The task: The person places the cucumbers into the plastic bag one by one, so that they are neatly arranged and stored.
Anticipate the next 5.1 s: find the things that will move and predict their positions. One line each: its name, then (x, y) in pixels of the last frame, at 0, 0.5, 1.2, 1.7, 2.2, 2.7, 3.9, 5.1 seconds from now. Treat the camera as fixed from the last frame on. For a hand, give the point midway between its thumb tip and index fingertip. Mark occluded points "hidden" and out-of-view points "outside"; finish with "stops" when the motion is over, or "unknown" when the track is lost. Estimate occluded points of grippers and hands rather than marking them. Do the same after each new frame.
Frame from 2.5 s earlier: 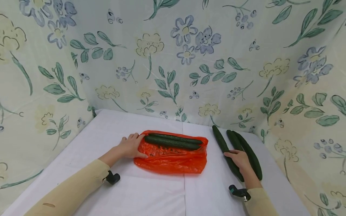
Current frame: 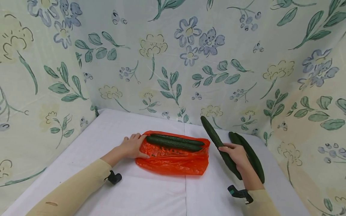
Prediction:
straight green cucumber: (221, 148) (214, 143) (202, 141) (194, 141) (185, 144) (177, 149) (174, 149) (175, 151)
right hand: (224, 147) (217, 142) (205, 142) (198, 142) (190, 146) (184, 150) (179, 150) (199, 155)

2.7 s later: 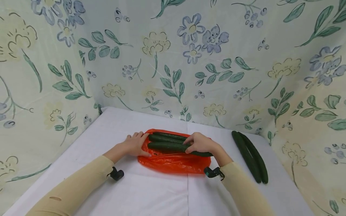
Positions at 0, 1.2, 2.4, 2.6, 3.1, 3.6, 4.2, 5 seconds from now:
right hand: (186, 149) (182, 149) (202, 154) (203, 155) (205, 156) (206, 157) (207, 157) (208, 153)

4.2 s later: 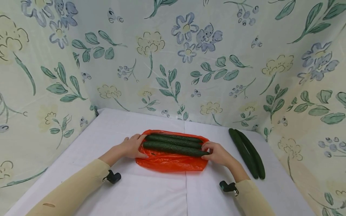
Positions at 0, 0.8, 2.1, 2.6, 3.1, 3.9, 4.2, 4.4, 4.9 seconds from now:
right hand: (204, 155) (205, 151) (206, 146) (207, 145) (205, 146) (205, 142) stops

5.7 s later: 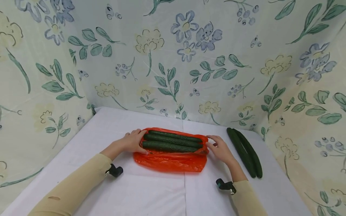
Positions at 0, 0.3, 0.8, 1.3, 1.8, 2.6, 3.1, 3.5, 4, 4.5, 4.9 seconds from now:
slightly curved green cucumber: (241, 152) (241, 152) (241, 152) (241, 152) (241, 152) (236, 153) (236, 152) (237, 153) (233, 152) stops
right hand: (209, 140) (217, 140) (229, 139) (239, 141) (248, 143) (245, 148) (246, 151) (244, 152) (240, 152) stops

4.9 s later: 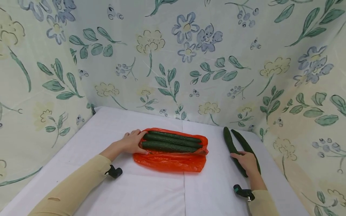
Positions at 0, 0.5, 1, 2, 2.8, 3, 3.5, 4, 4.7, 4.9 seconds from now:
slightly curved green cucumber: (235, 152) (235, 152) (232, 149) (223, 141) (210, 136) (206, 136) (194, 136) (185, 136) (177, 138) (176, 137)
right hand: (239, 154) (239, 154) (237, 150) (228, 143) (214, 138) (211, 137) (200, 138) (191, 138) (185, 140) (185, 139)

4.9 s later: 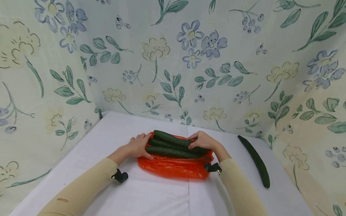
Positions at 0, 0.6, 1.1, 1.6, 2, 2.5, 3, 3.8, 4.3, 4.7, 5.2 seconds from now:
right hand: (190, 144) (189, 144) (189, 144) (189, 144) (189, 143) (190, 143) (194, 139) (218, 138) (237, 141) (248, 144) (261, 148)

